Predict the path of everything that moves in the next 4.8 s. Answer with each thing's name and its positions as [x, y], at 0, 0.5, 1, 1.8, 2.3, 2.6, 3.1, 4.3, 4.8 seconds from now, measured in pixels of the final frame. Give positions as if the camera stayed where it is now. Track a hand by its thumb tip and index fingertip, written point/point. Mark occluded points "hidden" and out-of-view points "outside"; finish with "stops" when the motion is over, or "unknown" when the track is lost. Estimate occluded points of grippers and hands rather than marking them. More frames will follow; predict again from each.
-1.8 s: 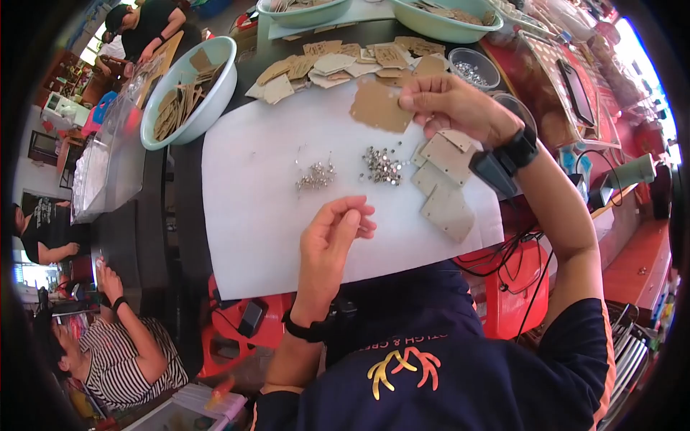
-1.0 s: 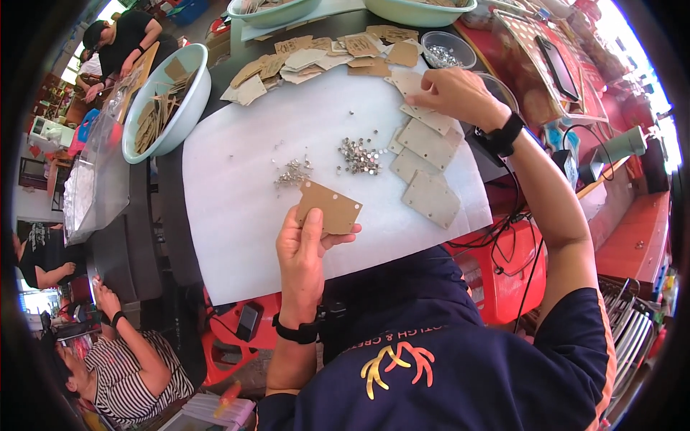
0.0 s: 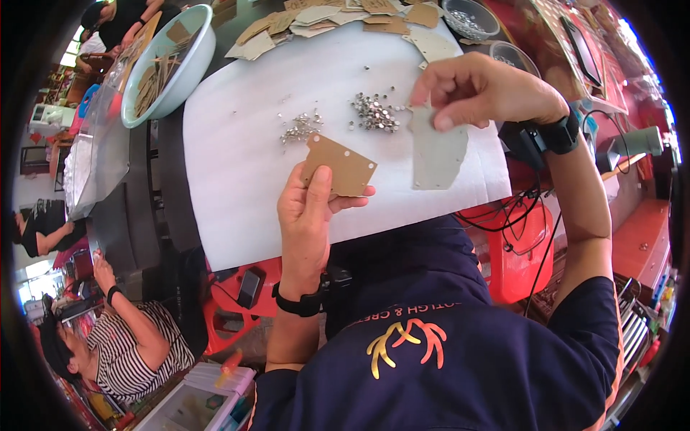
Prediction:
brown printed tag with punched holes: [340, 168] [300, 154] [306, 144] [308, 145] [316, 157] [318, 148] [349, 143] [367, 137] [353, 166]
grey backing piece with punched holes: [438, 151] [352, 143] [357, 153] [353, 144] [375, 126] [374, 134] [372, 127] [320, 166] [372, 181]
left hand: [323, 167]/[338, 156] [304, 162]/[316, 141] [310, 164]/[331, 144] [314, 163]/[333, 150] [307, 165]/[294, 133] [308, 173]/[303, 140] [348, 181]/[361, 141] [291, 165]/[324, 146] [315, 161]/[343, 143]
right hand: [438, 131]/[434, 121] [384, 112]/[375, 125] [390, 125]/[369, 121] [470, 57]/[471, 36] [402, 120]/[408, 134] [401, 119]/[409, 142] [383, 133]/[365, 150] [395, 134]/[406, 142] [377, 152]/[399, 150]

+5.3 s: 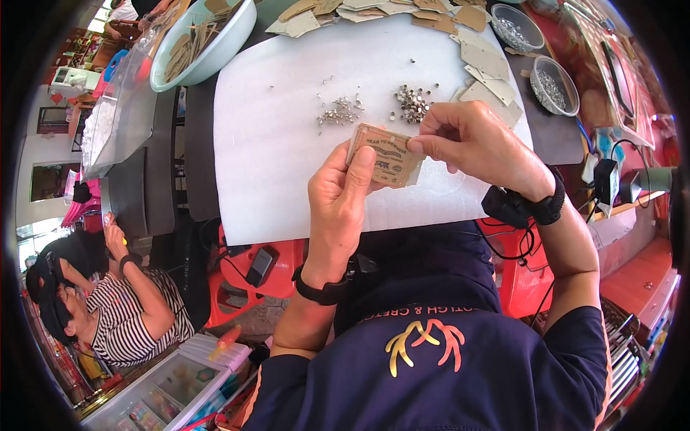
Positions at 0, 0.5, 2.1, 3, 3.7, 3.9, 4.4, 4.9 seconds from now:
brown printed tag with punched holes: [386, 156] [395, 164] [389, 153] [385, 157] [349, 191] [342, 194] [352, 196] [351, 198]
grey backing piece with punched holes: [414, 175] [418, 185] [347, 154] [347, 146] [310, 189] [302, 189] [316, 191] [316, 191]
left hand: [367, 149]/[384, 134] [374, 153]/[389, 143] [366, 160]/[379, 143] [337, 153]/[373, 142] [322, 189]/[325, 178] [309, 189]/[313, 180] [325, 188]/[324, 178] [328, 189]/[329, 181]
right hand: [415, 143]/[434, 149] [415, 147]/[417, 127] [411, 138]/[393, 151] [406, 144]/[390, 151] [365, 183]/[366, 194] [362, 181]/[364, 191] [374, 71]/[375, 71] [352, 70]/[356, 72]

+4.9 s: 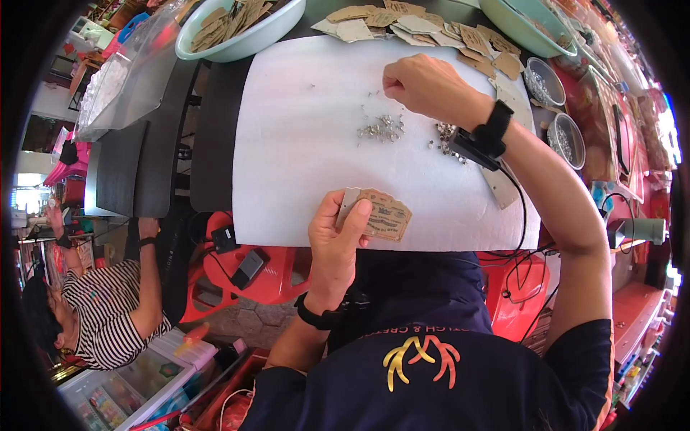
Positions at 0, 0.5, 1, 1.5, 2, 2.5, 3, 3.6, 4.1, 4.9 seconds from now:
brown printed tag with punched holes: [384, 215] [384, 214] [391, 203] [425, 216] [435, 226] [438, 229] [433, 227] [416, 208] [400, 198] [385, 215]
grey backing piece with punched holes: [349, 203] [350, 202] [349, 189] [386, 195] [399, 204] [403, 206] [400, 204] [380, 185] [361, 179] [349, 196]
small silver rivet post: hidden hidden hidden hidden hidden hidden hidden [408, 178] [392, 171] hidden
left hand: [363, 203]/[363, 195] [364, 203]/[364, 193] [367, 191]/[368, 180] [406, 202]/[400, 166] [420, 212]/[409, 164] [425, 214]/[413, 165] [422, 212]/[410, 165] [402, 194]/[392, 174] [381, 178]/[374, 165] [359, 200]/[357, 185]
right hand: [399, 90]/[400, 92] [375, 86]/[377, 87] [386, 140]/[386, 135] [420, 186]/[413, 189] [435, 196]/[429, 200] [436, 198]/[430, 201] [441, 199]/[432, 199] [423, 189]/[413, 186] [418, 206]/[415, 209] [443, 158]/[429, 159]

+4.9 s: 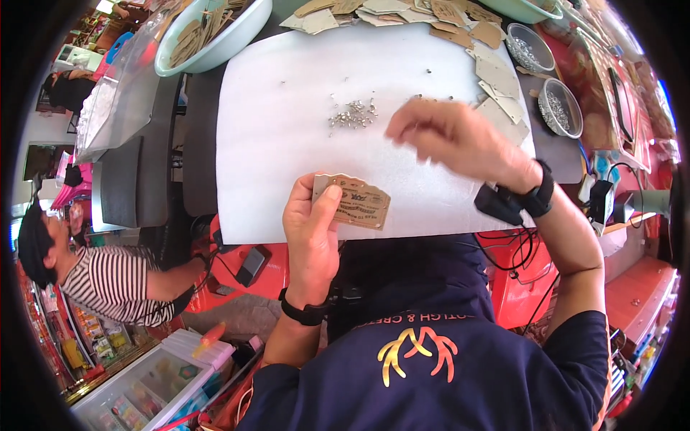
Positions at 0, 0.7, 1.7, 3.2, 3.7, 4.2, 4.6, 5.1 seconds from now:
brown printed tag with punched holes: [360, 203] [363, 211] [387, 184] [392, 182] [394, 184] stops
grey backing piece with punched holes: [321, 186] [326, 194] [347, 172] [361, 168] [362, 171] stops
small silver rivet cap: hidden hidden [378, 148] [381, 156] [384, 157] [387, 157] stops
left hand: [331, 190]/[329, 175] [340, 198]/[337, 182] [368, 166]/[360, 156] [380, 160]/[372, 155] [380, 163]/[374, 157] [383, 164]/[377, 160] [385, 168]/[378, 162] [389, 169]/[381, 157]
right hand: [413, 137]/[400, 140] [417, 115]/[418, 116] [388, 143]/[384, 148] [395, 159]/[398, 153] [396, 165]/[402, 156] stops

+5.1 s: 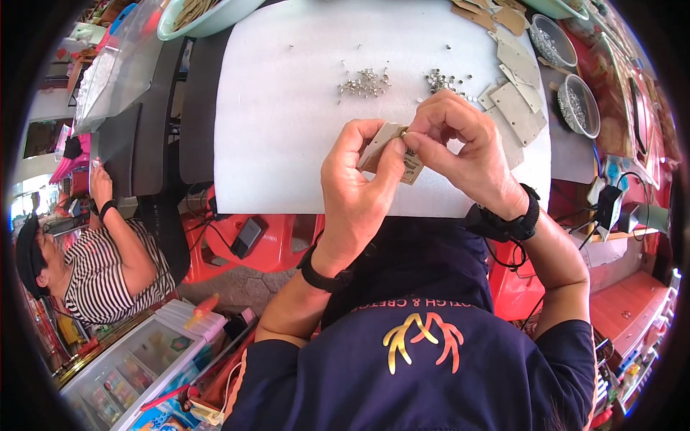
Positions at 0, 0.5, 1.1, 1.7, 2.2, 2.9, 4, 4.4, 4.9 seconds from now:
brown printed tag with punched holes: [409, 164] [413, 163] [420, 175] [410, 160] [419, 175] [436, 175] [418, 164] [422, 170] [426, 177]
grey backing piece with punched holes: [376, 144] [382, 146] [386, 147] [381, 148] [409, 154] [429, 168] [392, 158] stops
small silver rivet cap: [403, 134] hidden hidden hidden hidden [425, 176] [414, 153] [417, 159] hidden
left hand: [401, 143]/[393, 130] [400, 145]/[391, 136] [404, 154]/[391, 138] [394, 151]/[391, 137] [402, 170]/[411, 160] [412, 178]/[410, 164] [411, 161]/[404, 149] [416, 164]/[405, 150] [417, 167]/[416, 155]
right hand: [413, 141]/[419, 133] [418, 144]/[411, 130] [418, 143]/[415, 139] [417, 153]/[415, 136] [422, 173]/[425, 148] [433, 170]/[435, 156] [426, 157]/[423, 144] [431, 162]/[427, 149] [433, 165]/[424, 125]

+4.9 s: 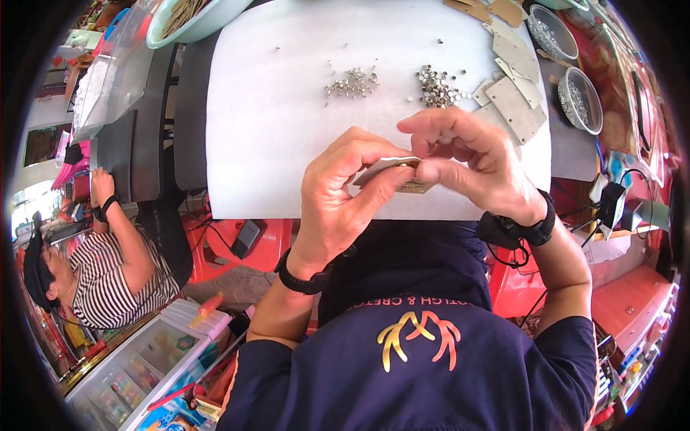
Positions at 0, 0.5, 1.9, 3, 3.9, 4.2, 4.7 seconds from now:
brown printed tag with punched holes: [414, 181] [415, 178] [411, 186] [561, 219] [569, 183] stops
grey backing piece with punched holes: [377, 168] [383, 184] [373, 163] [553, 201] [567, 154] stops
left hand: [405, 171]/[402, 159] [402, 182]/[409, 171] [390, 168]/[387, 156] [563, 196]/[565, 189] [556, 177]/[570, 165] [553, 181]/[569, 165] [550, 185]/[566, 168]
right hand: [421, 169]/[411, 127] [407, 197]/[403, 162] [419, 175]/[418, 168] [568, 204]/[566, 201] [572, 158]/[570, 152] [573, 162]/[573, 155] [569, 156]/[569, 156]

